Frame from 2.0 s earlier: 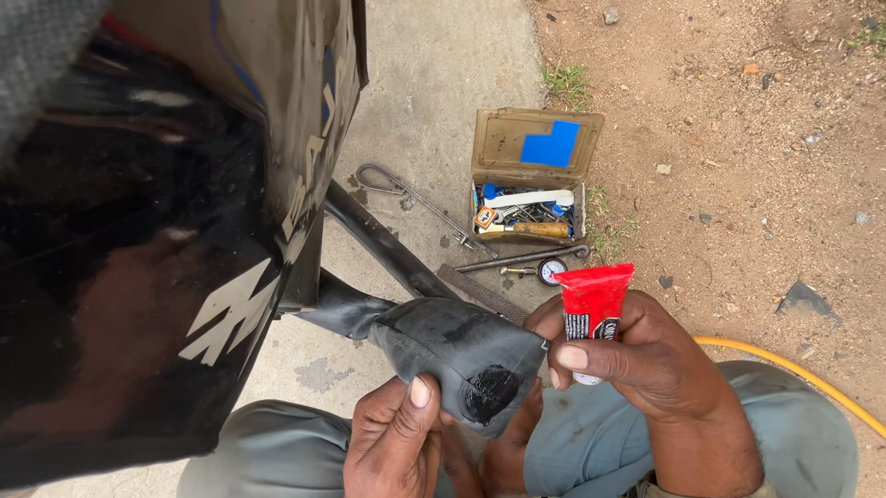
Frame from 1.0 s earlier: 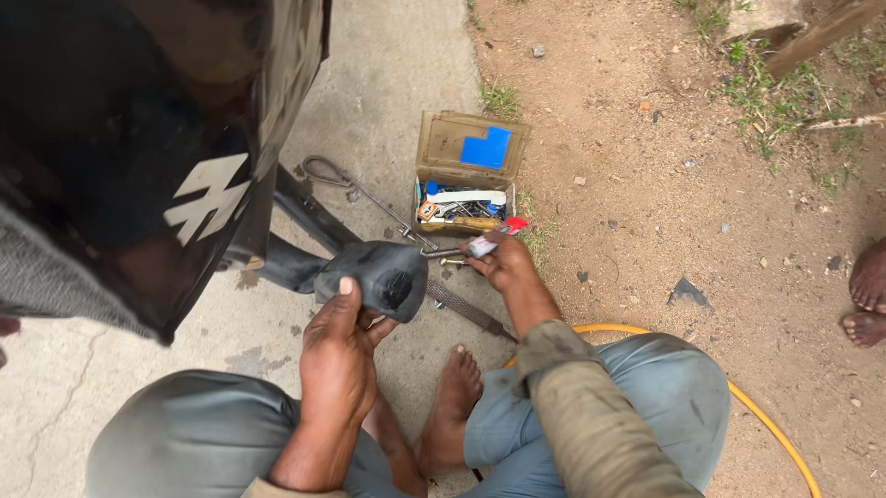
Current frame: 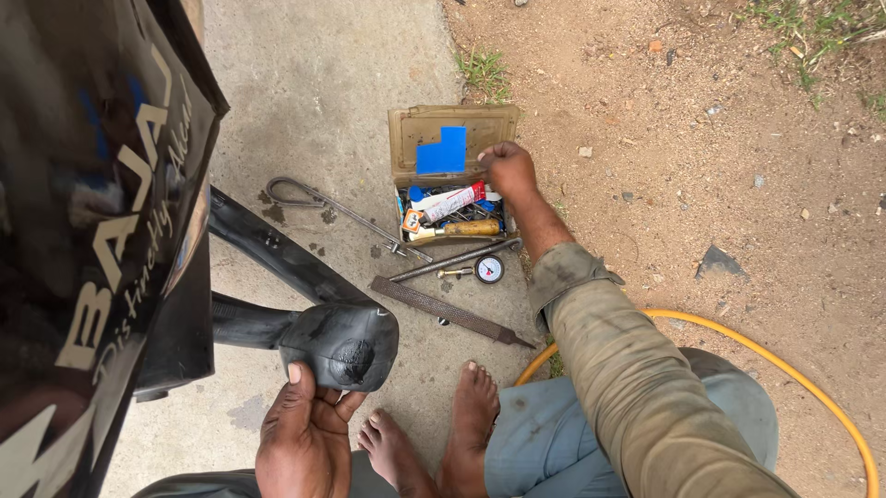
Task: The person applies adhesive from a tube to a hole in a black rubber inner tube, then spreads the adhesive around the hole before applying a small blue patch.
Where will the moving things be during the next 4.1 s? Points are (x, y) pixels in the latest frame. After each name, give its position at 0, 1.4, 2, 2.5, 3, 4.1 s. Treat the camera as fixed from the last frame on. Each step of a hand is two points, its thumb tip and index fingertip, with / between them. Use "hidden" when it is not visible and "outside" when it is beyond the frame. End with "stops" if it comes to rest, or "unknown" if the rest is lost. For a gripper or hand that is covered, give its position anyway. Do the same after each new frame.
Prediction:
black rubber inner tube: (341, 344) (345, 354) (340, 346) (330, 355) (333, 352) (356, 385)
flat metal file: (447, 311) (447, 311) (447, 311) (446, 301) (452, 284) (423, 476)
left hand: (290, 371)/(323, 346) (293, 380)/(324, 353) (284, 375)/(319, 357) (282, 379)/(322, 359) (286, 380)/(325, 361) (314, 402)/(357, 374)
right hand: (479, 158)/(481, 156) (514, 187)/(514, 192) (541, 166)/(533, 173) (461, 305)/(469, 288) (454, 300)/(453, 286) (559, 322)/(553, 305)

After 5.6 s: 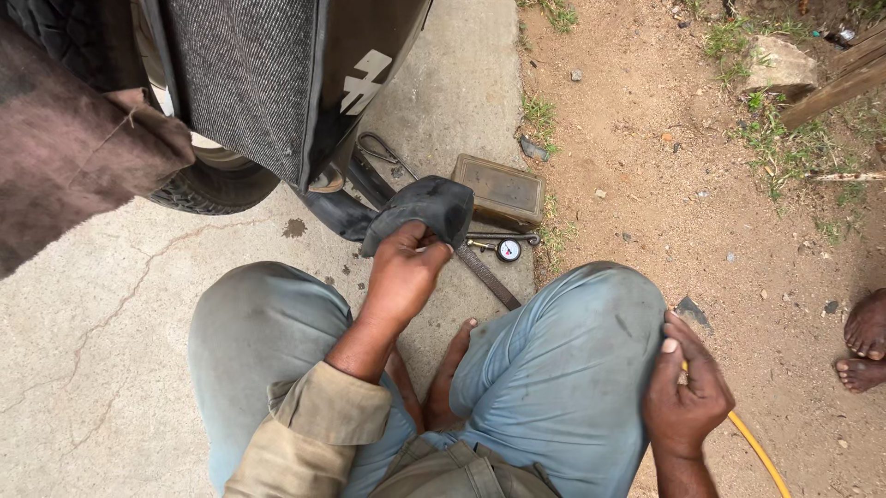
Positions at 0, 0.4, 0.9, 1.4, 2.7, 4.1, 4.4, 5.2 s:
black rubber inner tube: (422, 210) (415, 212) (447, 207) (436, 195) (437, 198) (433, 200) (427, 200) (425, 203)
small round blue and black patch: hidden (533, 232) (480, 198) (515, 229) (492, 253) (481, 254) (472, 251) (472, 254)
left hand: (444, 249)/(437, 250) (462, 263)/(434, 257) (494, 272)/(489, 241) (474, 245)/(455, 239) (481, 259)/(454, 245) (468, 263)/(451, 248) (458, 260)/(442, 247) (459, 264)/(448, 251)
right hand: (674, 340)/(671, 322) (549, 228)/(537, 220) (492, 232)/(485, 194) (524, 235)/(520, 211) (500, 252)/(488, 239) (497, 245)/(493, 246) (666, 255)/(658, 246) (551, 221)/(553, 205)

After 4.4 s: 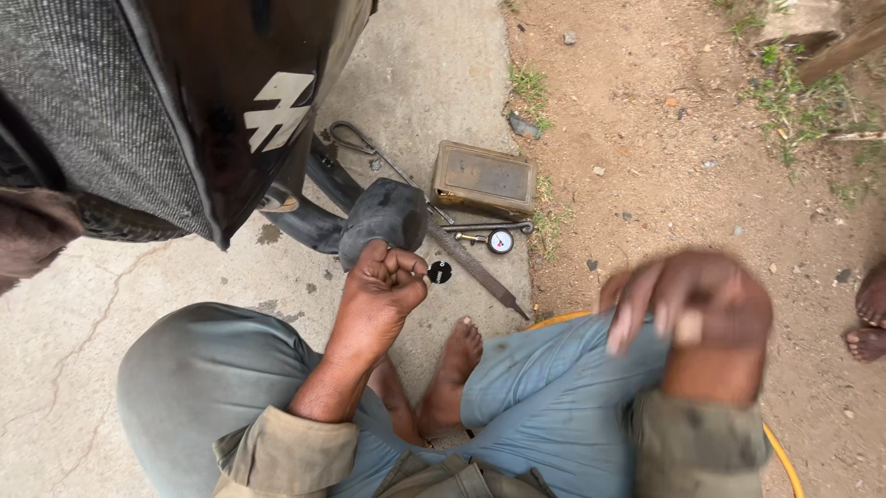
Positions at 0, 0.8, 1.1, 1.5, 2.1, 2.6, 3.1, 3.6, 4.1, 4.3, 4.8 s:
small round blue and black patch: (439, 273) (439, 276) (438, 277) (437, 275) (439, 275) (446, 275) (451, 278) (449, 280) (457, 276) stops
left hand: (424, 284)/(404, 271) (425, 288)/(411, 275) (425, 289)/(411, 277) (423, 288)/(408, 275) (426, 285)/(411, 274) (430, 284)/(420, 276) (436, 280)/(415, 274) (435, 277)/(412, 272) (437, 278)/(407, 271) (443, 282)/(410, 271) (445, 282)/(411, 268)
right hand: (657, 285)/(647, 275) (529, 231)/(530, 212) (551, 222)/(575, 204) (588, 209)/(575, 199) (562, 215)/(558, 191) (462, 281)/(452, 271) (463, 282)/(459, 265) (467, 282)/(459, 275) (467, 278)/(455, 258) (467, 277)/(455, 261) (464, 278)/(451, 265)

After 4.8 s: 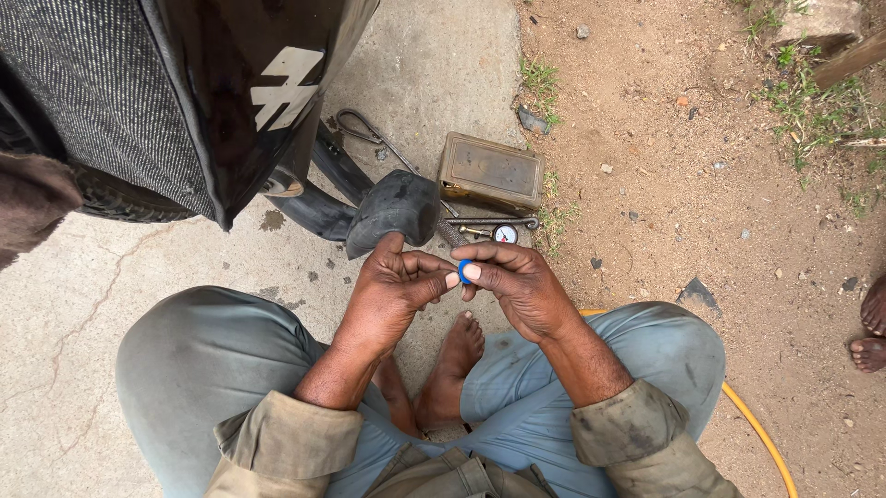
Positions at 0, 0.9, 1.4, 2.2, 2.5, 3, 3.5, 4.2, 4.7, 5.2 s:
black rubber inner tube: (395, 210) (393, 210) (396, 209) (394, 215) (394, 215) (396, 214) (392, 213) (394, 215) (386, 223) (406, 226)
small round blue and black patch: (467, 271) (465, 275) (460, 276) (465, 279) (465, 279) (459, 279) (447, 280) (459, 276) (471, 249) (445, 165)
left hand: (452, 275)/(418, 259) (451, 279)/(419, 260) (448, 280)/(421, 258) (448, 284)/(426, 255) (449, 284)/(426, 251) (441, 287)/(423, 261) (437, 282)/(415, 268) (436, 286)/(416, 271) (399, 240)/(395, 281) (372, 222)/(397, 214)
right hand: (472, 271)/(458, 258) (466, 278)/(455, 263) (461, 278)/(450, 263) (464, 282)/(454, 266) (464, 281)/(453, 266) (460, 283)/(450, 264) (462, 276)/(452, 275) (466, 275)/(468, 275) (485, 261)/(477, 243) (450, 171)/(455, 168)

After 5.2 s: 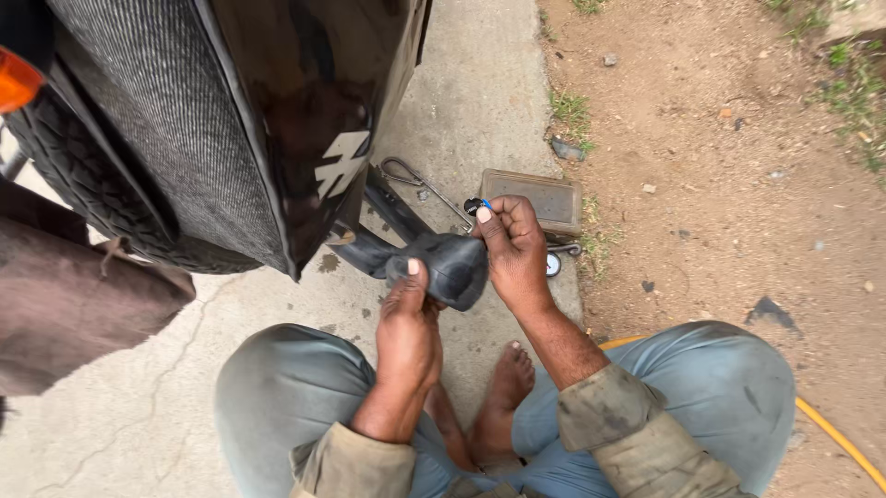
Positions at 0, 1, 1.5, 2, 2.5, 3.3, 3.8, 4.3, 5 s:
black rubber inner tube: (443, 267) (456, 264) (453, 266) (454, 264) (459, 267) (472, 261) (473, 256) (467, 262) (464, 268)
small round blue and black patch: (476, 206) (485, 204) (488, 205) (487, 208) (490, 206) (513, 198) (519, 196) (524, 197) (532, 199)
left hand: (411, 266)/(434, 256) (423, 253)/(446, 248) (421, 257)/(446, 252) (428, 251)/(450, 252) (435, 252)/(456, 252) (441, 261)/(471, 262) (451, 263)/(476, 267) (445, 268)/(472, 266) (457, 276)/(481, 281)
right hand: (482, 212)/(486, 209) (489, 214)/(493, 213) (493, 216)/(497, 213) (494, 221)/(498, 216) (496, 219)/(499, 214) (520, 216)/(527, 209) (526, 211)/(536, 202) (530, 213)/(541, 204) (536, 215)/(540, 210)

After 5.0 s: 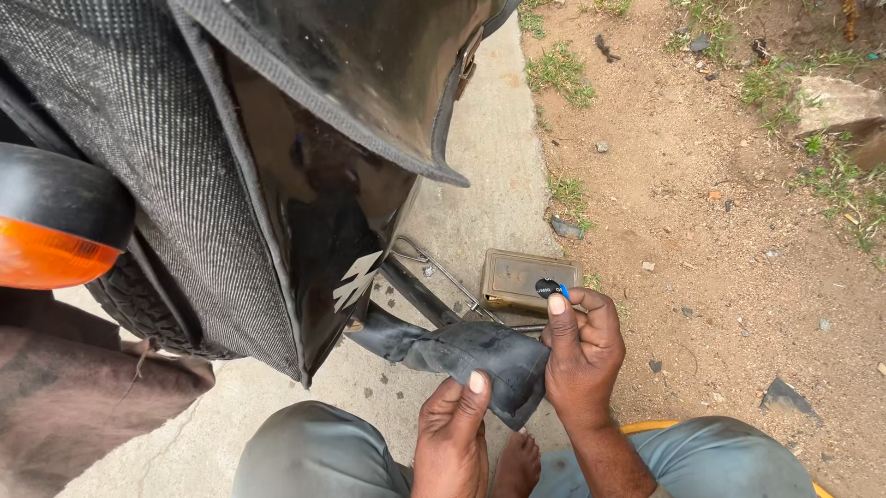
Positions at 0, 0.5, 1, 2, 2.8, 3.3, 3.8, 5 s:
black rubber inner tube: (485, 362) (483, 364) (485, 359) (468, 361) (466, 362) (460, 360) (461, 354) (461, 350)
small round blue and black patch: (551, 288) (548, 291) (545, 290) (518, 302) (527, 300) (506, 363) (489, 374) (492, 370)
left hand: (478, 372)/(503, 375) (457, 373)/(485, 366) (452, 364)/(487, 358) (442, 354)/(469, 352) (441, 364)/(465, 366) (437, 358)/(467, 356) (441, 354)/(467, 364) (456, 361)/(463, 373)
right hand: (556, 305)/(560, 299) (554, 306)/(560, 303) (552, 305)/(558, 300) (524, 319)/(532, 312) (534, 315)/(540, 311) (525, 369)/(520, 363) (506, 376)/(505, 373) (506, 375)/(509, 371)

